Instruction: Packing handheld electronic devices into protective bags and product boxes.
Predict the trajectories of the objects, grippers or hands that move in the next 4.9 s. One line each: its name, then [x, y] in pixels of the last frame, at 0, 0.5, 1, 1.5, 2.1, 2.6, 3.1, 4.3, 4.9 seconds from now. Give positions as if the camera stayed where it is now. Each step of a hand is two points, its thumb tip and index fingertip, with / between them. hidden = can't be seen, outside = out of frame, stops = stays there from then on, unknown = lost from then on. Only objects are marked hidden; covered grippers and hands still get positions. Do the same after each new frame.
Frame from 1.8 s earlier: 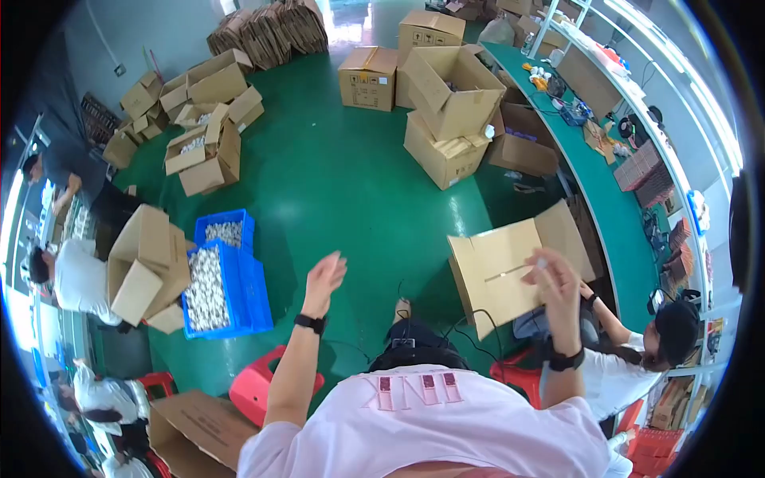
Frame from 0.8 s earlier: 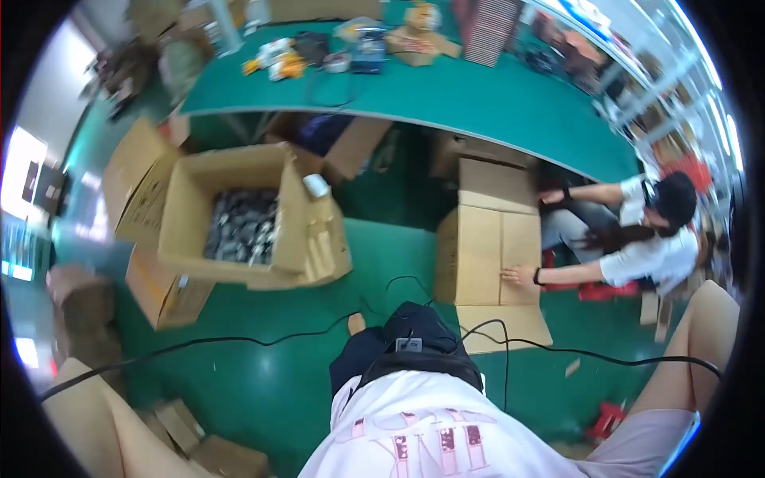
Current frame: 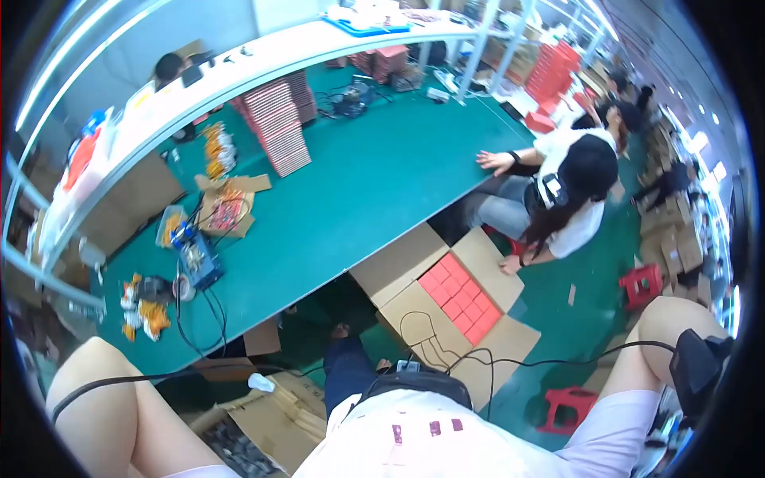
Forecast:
large cardboard carton: [448, 305] [448, 305] [444, 306] [445, 303] [437, 313] [422, 322] stops
row of red product boxes: [440, 313] [440, 313] [440, 313] [440, 313] [440, 313] [440, 313] [440, 313] [416, 324] [425, 307]
red product box: [475, 336] [475, 336] [475, 336] [475, 336] [475, 336] [475, 336] [475, 336] [449, 342] [472, 331]

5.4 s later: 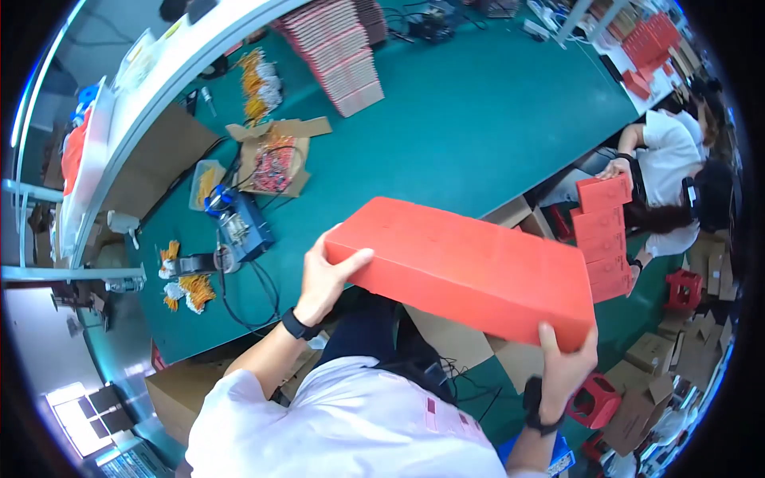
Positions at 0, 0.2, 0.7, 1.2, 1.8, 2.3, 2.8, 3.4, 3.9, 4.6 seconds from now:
row of red product boxes: [433, 259] [349, 233] [319, 201] [304, 195] [317, 197] stops
red product box: [559, 299] [464, 197] [407, 157] [393, 157] stops
left hand: [370, 251]/[348, 226] [284, 248]/[277, 238] [272, 230]/[235, 222] [272, 220]/[231, 195] [409, 274]/[418, 251] [443, 326]/[439, 315] [423, 397]/[420, 391] [440, 424]/[440, 416] [449, 461]/[436, 452] [447, 477]/[443, 475]
right hand: [551, 327]/[579, 309] [461, 200]/[479, 180] [410, 157]/[427, 154] [520, 207]/[520, 198] [582, 297]/[572, 282] [438, 434]/[449, 419] outside outside outside outside

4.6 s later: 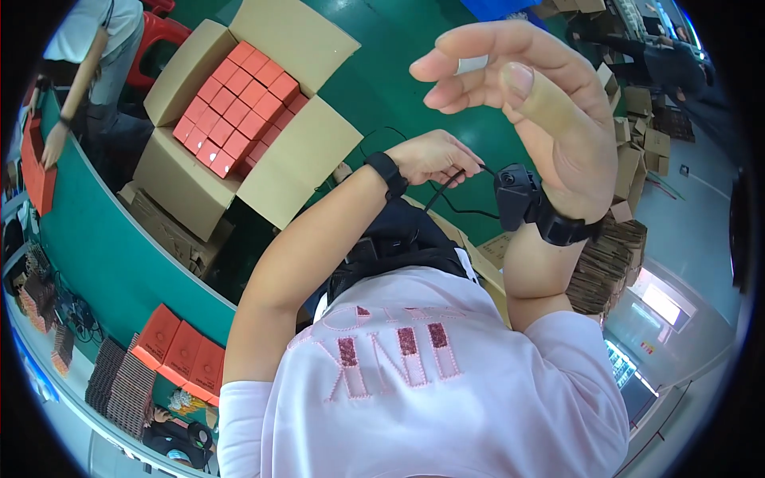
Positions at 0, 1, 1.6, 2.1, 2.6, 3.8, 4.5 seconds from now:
red product box: [155, 336] [155, 336] [155, 336] [155, 336] [155, 336] [90, 249] [104, 340]
left hand: [479, 169]/[478, 171] [276, 151]/[277, 135] [411, 211]/[410, 182] outside/[255, 465] [263, 379]/[256, 372] [198, 315]/[212, 290] [220, 358]/[223, 337]

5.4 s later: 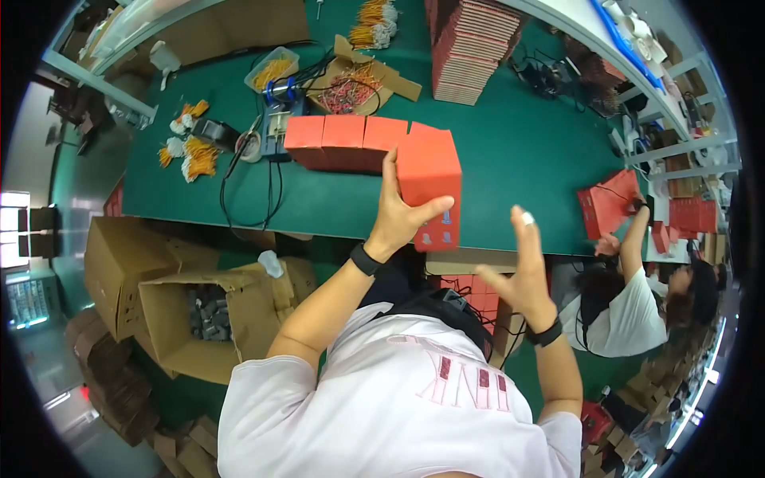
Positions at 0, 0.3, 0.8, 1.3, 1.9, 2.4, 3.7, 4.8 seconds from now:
red product box: [430, 185] [440, 206] [465, 199] [479, 212] [480, 213] [491, 210] [506, 203] [499, 205]
left hand: [448, 200]/[422, 153] [450, 233]/[418, 176] [479, 220]/[449, 183] [468, 250]/[464, 181] [481, 244]/[473, 204] [486, 240]/[490, 201] [481, 217]/[487, 202] [502, 235]/[476, 183]
right hand: [483, 263]/[513, 208] [490, 214]/[494, 178] [481, 220]/[489, 210] [492, 236]/[495, 216] [485, 235]/[505, 217] [500, 225]/[520, 232] [522, 206]/[521, 195] [527, 207]/[527, 206]

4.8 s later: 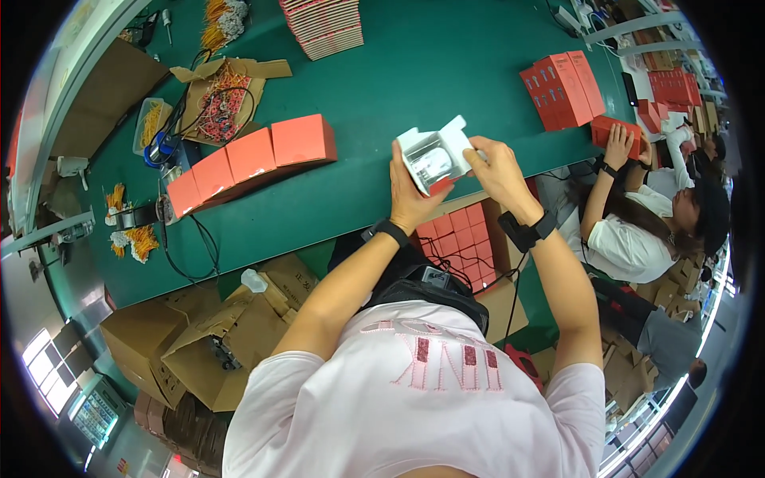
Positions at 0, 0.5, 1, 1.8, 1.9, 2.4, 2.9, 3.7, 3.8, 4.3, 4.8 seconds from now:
red product box: [430, 164] [378, 213] [320, 218] [328, 217] [329, 207] [326, 206] [319, 209] stops
clear plastic tray: [430, 163] hidden hidden [388, 190] [394, 185] [391, 185] [388, 187] [384, 179] stops
white protective bag: hidden hidden hidden [390, 190] [395, 185] [391, 185] [387, 187] [393, 180] [393, 181] [397, 178] [404, 170]
left hand: [450, 193]/[396, 144] [389, 227]/[380, 192] [338, 231]/[333, 200] [382, 218]/[359, 168] [383, 216]/[365, 167] [380, 214]/[380, 172] [369, 216]/[362, 176] [377, 208]/[365, 170] [378, 210]/[366, 173] [383, 206]/[368, 171] [387, 207]/[366, 164]
right hand: [467, 157]/[469, 153] [412, 208]/[410, 199] [356, 203]/[362, 206] [407, 194]/[404, 192] [414, 190]/[412, 189] [414, 184]/[406, 168] [408, 183]/[407, 177] [402, 173]/[401, 170] [397, 184]/[394, 183] [384, 189]/[381, 186] [446, 162]/[448, 154]

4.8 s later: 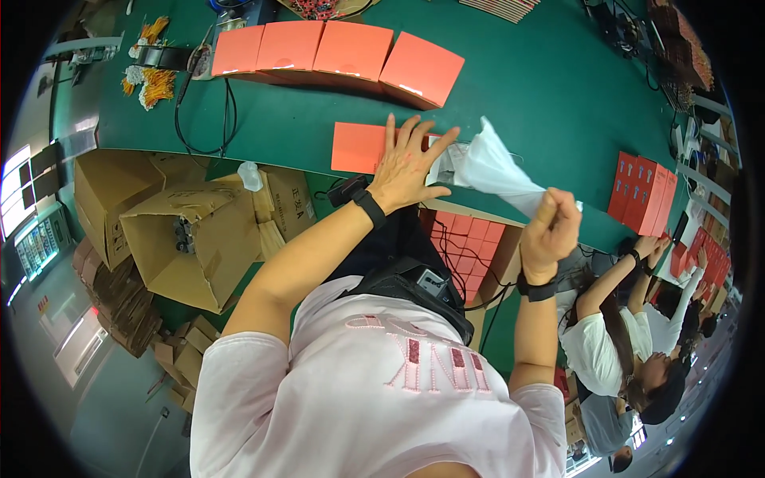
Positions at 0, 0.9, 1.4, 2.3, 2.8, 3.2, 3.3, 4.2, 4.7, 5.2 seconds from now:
red product box: [380, 151] [370, 306] stops
white protective bag: [500, 171] [530, 279] [513, 280] [495, 199] [487, 163] [503, 158] [506, 164] [537, 200] [500, 193] [521, 209]
gray handheld fan: hidden hidden hidden [501, 301] [486, 273] [500, 278] [500, 283] hidden hidden hidden
left hand: [444, 187]/[453, 134] [453, 233]/[479, 176] [483, 223]/[514, 195] [504, 186]/[529, 185] [485, 112]/[519, 115] [454, 73]/[520, 95] [457, 72]/[524, 95] [532, 308]/[553, 237] [488, 169]/[499, 166] [513, 273]/[522, 255]
right hand: [545, 194]/[551, 189] [594, 346]/[613, 338] [557, 321]/[558, 281] [493, 324]/[531, 276] [494, 307]/[472, 285] [500, 322]/[490, 275] [501, 327]/[491, 278] [589, 291]/[596, 228] [581, 306]/[561, 301] [518, 275]/[512, 259]

